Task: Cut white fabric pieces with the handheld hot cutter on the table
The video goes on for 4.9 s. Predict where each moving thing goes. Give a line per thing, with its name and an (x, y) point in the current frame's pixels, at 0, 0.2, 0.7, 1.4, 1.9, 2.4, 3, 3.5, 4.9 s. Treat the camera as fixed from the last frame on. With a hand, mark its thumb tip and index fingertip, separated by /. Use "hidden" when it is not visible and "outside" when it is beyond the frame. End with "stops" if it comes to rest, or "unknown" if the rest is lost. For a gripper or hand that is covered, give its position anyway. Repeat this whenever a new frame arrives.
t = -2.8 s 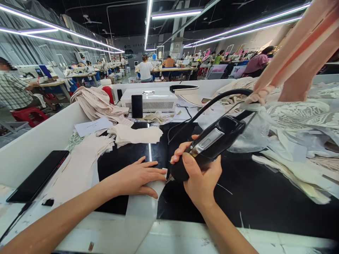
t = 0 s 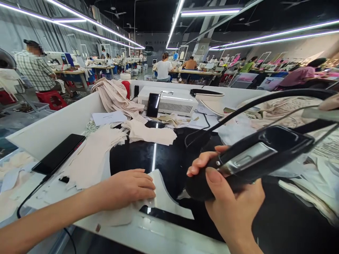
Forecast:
black handheld hot cutter: (248, 162) (246, 165) (258, 186) (242, 188) (232, 148) (204, 141) (212, 144) (210, 148) (224, 156)
left hand: (144, 191)/(154, 199) (146, 178)/(160, 180) (148, 179)/(160, 180) (149, 184)/(160, 182) (149, 183)/(159, 183) (145, 184)/(159, 184) (145, 183)/(159, 184) (145, 183)/(157, 185) (152, 197)/(162, 197)
right hand: (204, 162)/(216, 150) (203, 167)/(213, 153) (213, 182)/(224, 166) (222, 184)/(229, 166) (197, 148)/(210, 140) (177, 143)/(189, 135) (181, 145)/(194, 139) (182, 147)/(194, 141) (188, 155)/(201, 147)

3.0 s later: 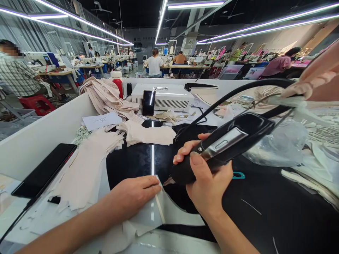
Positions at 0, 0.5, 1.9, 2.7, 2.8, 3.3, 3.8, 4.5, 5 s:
black handheld hot cutter: (222, 146) (219, 149) (233, 156) (237, 160) (229, 158) (227, 158) (270, 173) (265, 174) (255, 171)
white fabric piece: (151, 213) (150, 214) (154, 210) (153, 213) (153, 214) (153, 214) (142, 197) (142, 193) (143, 196)
left hand: (147, 191)/(162, 189) (147, 190)/(161, 191) (157, 206)/(168, 204) (152, 203)/(165, 204) (151, 203)/(165, 204) (149, 200)/(165, 203) (170, 213)/(179, 213) (166, 213)/(177, 210) (172, 221)/(180, 215)
right hand: (186, 149)/(199, 140) (188, 151)/(199, 142) (196, 160)/(209, 149) (206, 167)/(219, 153) (199, 166)/(214, 152) (200, 164)/(215, 152) (236, 185)/(245, 165) (232, 186)/(240, 166) (224, 181)/(235, 166)

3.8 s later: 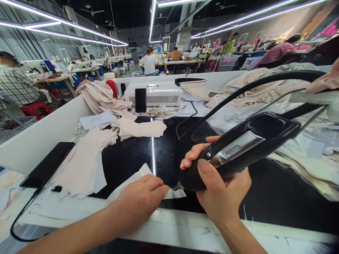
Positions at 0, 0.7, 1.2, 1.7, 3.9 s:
black handheld hot cutter: (238, 150) (233, 151) (227, 150) (215, 145) (232, 116)
white fabric piece: (135, 182) (135, 179) (136, 182) (134, 181) (141, 133)
left hand: (159, 193)/(168, 193) (156, 194)/(166, 191) (160, 199)/(169, 194) (158, 198)/(167, 194) (124, 122)/(129, 121)
right hand: (195, 155)/(208, 141) (192, 155)/(203, 142) (189, 153)/(200, 142) (181, 150)/(192, 139) (145, 131)/(146, 129)

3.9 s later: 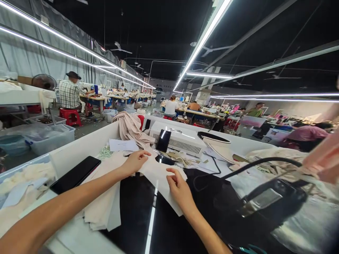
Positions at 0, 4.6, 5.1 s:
left hand: (148, 157)/(151, 157) (154, 205)/(145, 212) (153, 204)/(148, 212)
right hand: (166, 175)/(165, 172) (136, 251)/outside unknown

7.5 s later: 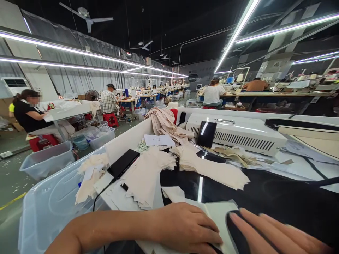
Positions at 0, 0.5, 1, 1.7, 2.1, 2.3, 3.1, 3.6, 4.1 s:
white fabric piece: (212, 215) (212, 218) (201, 214) (196, 215) (196, 213) (196, 212) stops
left hand: outside/(220, 241) outside/(215, 243) outside/(216, 249) outside outside outside outside (222, 253)/outside outside

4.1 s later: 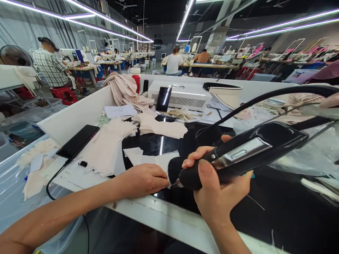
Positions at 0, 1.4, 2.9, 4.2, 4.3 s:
black handheld hot cutter: (243, 153) (240, 152) (246, 162) (256, 149) (255, 149)
white fabric piece: (151, 160) (151, 161) (156, 170) (147, 184) (147, 184)
left hand: (167, 186)/(170, 187) (167, 187)/(168, 189) (163, 195)/(166, 194) (177, 184)/(181, 185) (177, 185)/(182, 185)
right hand: (195, 155)/(223, 138) (199, 151)/(224, 136) (202, 161)/(226, 141) (215, 148)/(234, 149) (214, 148)/(234, 149)

